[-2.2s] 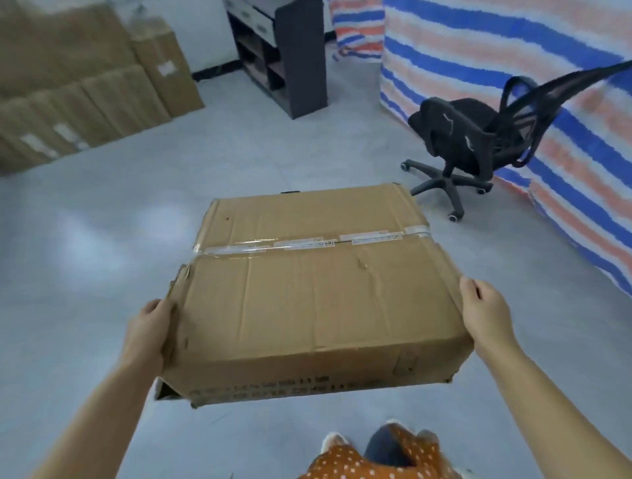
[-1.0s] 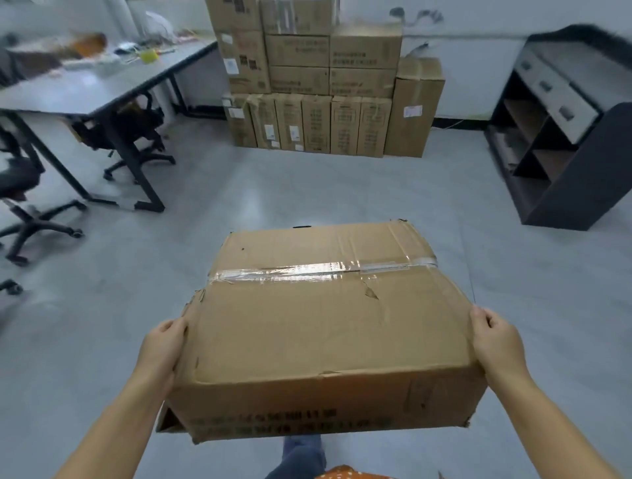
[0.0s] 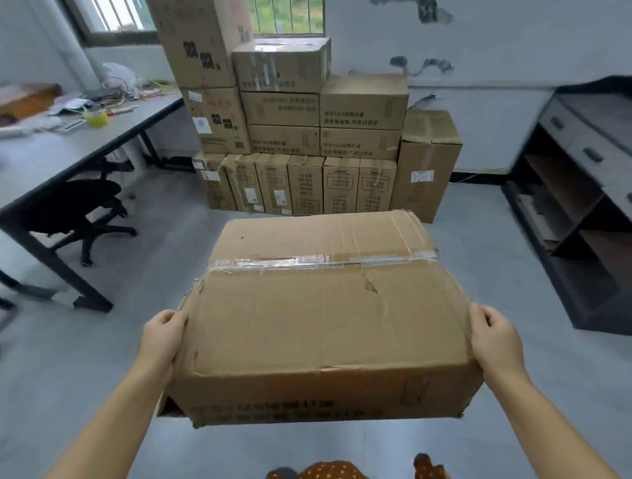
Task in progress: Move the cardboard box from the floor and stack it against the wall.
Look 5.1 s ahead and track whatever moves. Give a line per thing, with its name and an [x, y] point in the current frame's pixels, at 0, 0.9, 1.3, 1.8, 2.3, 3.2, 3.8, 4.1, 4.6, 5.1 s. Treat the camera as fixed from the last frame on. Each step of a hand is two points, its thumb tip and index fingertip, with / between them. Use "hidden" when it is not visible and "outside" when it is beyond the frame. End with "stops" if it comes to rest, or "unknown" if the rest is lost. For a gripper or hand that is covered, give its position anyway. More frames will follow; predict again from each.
large taped cardboard box: [326, 316] [368, 118] [385, 75] [387, 42] [375, 59] [366, 66] [366, 66] [366, 66] hidden hidden
left hand: [185, 312]/[193, 323] [293, 99]/[296, 105] [319, 65]/[322, 69] [333, 29]/[335, 31] [331, 36]/[330, 42] [341, 47]/[343, 42] [342, 87]/[347, 86] [345, 95]/[350, 96] [367, 105]/[370, 106] [332, 164]/[330, 165]
right hand: [474, 305]/[483, 331] [448, 96]/[444, 109] [453, 45]/[450, 62] [446, 21]/[443, 35] [426, 38]/[422, 43] [402, 41]/[404, 35] [391, 91]/[393, 91] [378, 113]/[381, 109] [347, 144]/[355, 136] [244, 196]/[248, 194]

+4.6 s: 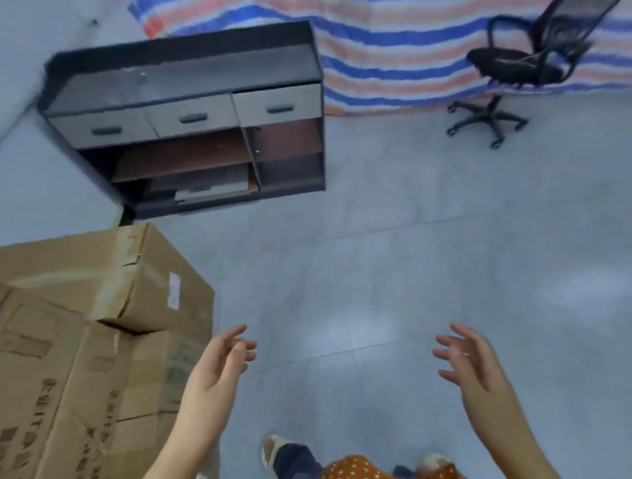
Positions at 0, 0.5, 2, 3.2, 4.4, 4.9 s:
left hand: [241, 341]/[252, 327] [629, 336]/outside outside outside outside outside
right hand: [451, 349]/[444, 329] outside outside outside outside outside

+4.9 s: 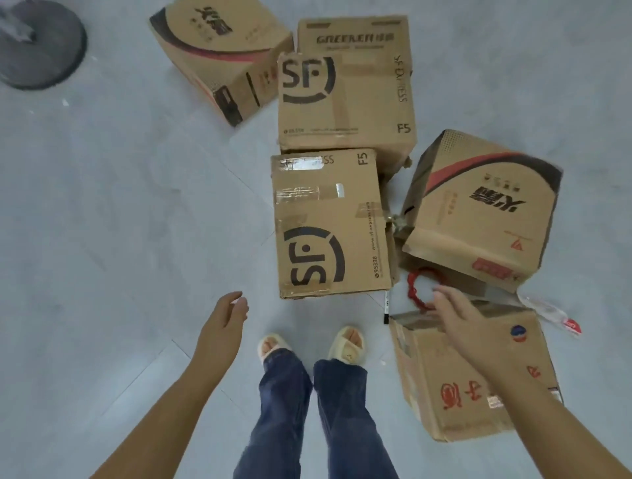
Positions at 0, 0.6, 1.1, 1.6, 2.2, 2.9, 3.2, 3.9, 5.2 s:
SF Express box with torn flap: [332, 223] [332, 229] [316, 196] [197, 172] outside outside outside hidden hidden
left hand: [238, 297]/[241, 289] [289, 264]/[289, 263] [244, 256]/[250, 255] [69, 377]/[93, 346] outside unknown
right hand: [435, 292]/[427, 287] [374, 260]/[369, 260] [381, 239]/[373, 246] [335, 206]/[318, 229] outside unknown

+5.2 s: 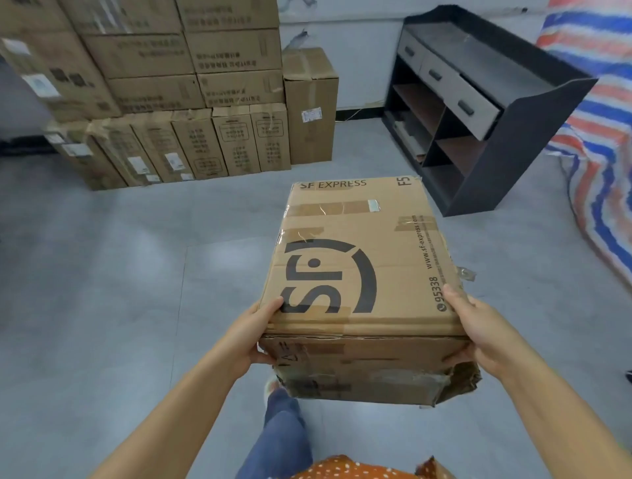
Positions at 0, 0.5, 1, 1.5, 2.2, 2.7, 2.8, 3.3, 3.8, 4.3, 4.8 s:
SF Express box with torn flap: [365, 288] [329, 140] [337, 87] [328, 24] outside [307, 4] [306, 5] [308, 2] [303, 5] [303, 5] hidden
left hand: [279, 297]/[282, 300] [270, 142]/[273, 149] [293, 90]/[294, 98] [293, 32]/[295, 39] outside/[290, 3] [283, 8]/[280, 12] [283, 11]/[277, 13] [285, 10]/[280, 9] [276, 13]/[279, 10] [284, 29]/[290, 29] [346, 66]/[353, 63]
right hand: [443, 282]/[429, 289] [379, 137]/[373, 148] [372, 76]/[367, 84] [356, 14]/[353, 24] outside [331, 4]/[327, 10] [330, 7]/[326, 11] [335, 7]/[335, 13] [336, 8]/[337, 7] [344, 53]/[345, 48] [363, 101]/[373, 92]

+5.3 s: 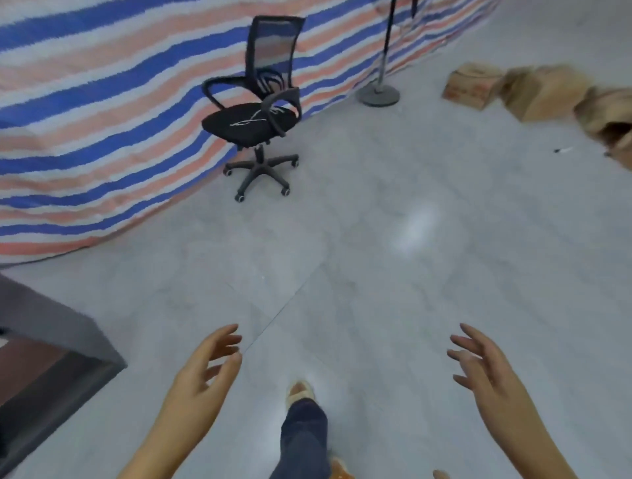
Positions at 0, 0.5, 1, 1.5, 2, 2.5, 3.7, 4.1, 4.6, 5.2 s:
left hand: [238, 358]/[245, 332] [355, 187]/[365, 175] [434, 142]/[447, 134] [508, 104]/[517, 98] [535, 46]/[542, 42] [518, 39]/[524, 36] outside outside outside [543, 57]/[542, 58]
right hand: [459, 351]/[457, 325] [528, 248]/[535, 227] [578, 209]/[583, 196] outside outside [612, 56]/[612, 53] outside outside [614, 1]/[614, 2] [566, 72]/[562, 77]

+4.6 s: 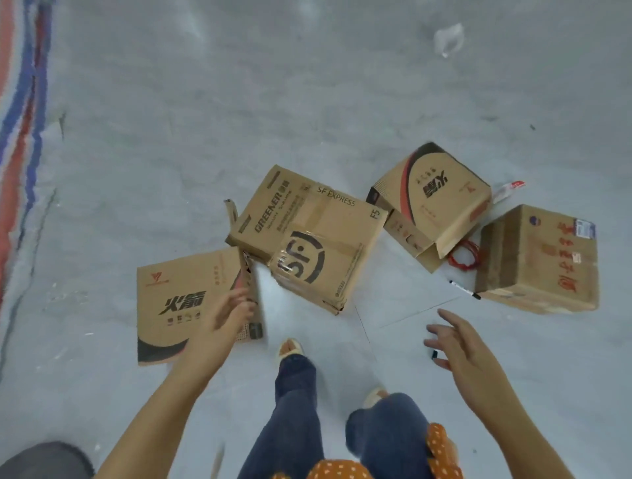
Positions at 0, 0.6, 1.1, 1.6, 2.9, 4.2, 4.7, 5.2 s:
SF Express cardboard box: [328, 247] [333, 243] [342, 248] [353, 304] [314, 237] outside outside hidden
left hand: [245, 306]/[255, 294] [280, 258]/[281, 261] [291, 266]/[289, 269] [310, 250]/[306, 258] [240, 237]/[256, 243] unknown
right hand: [441, 329]/[433, 310] [357, 289]/[355, 292] [362, 291]/[358, 292] [403, 271]/[397, 277] [409, 185]/[398, 189] outside unknown

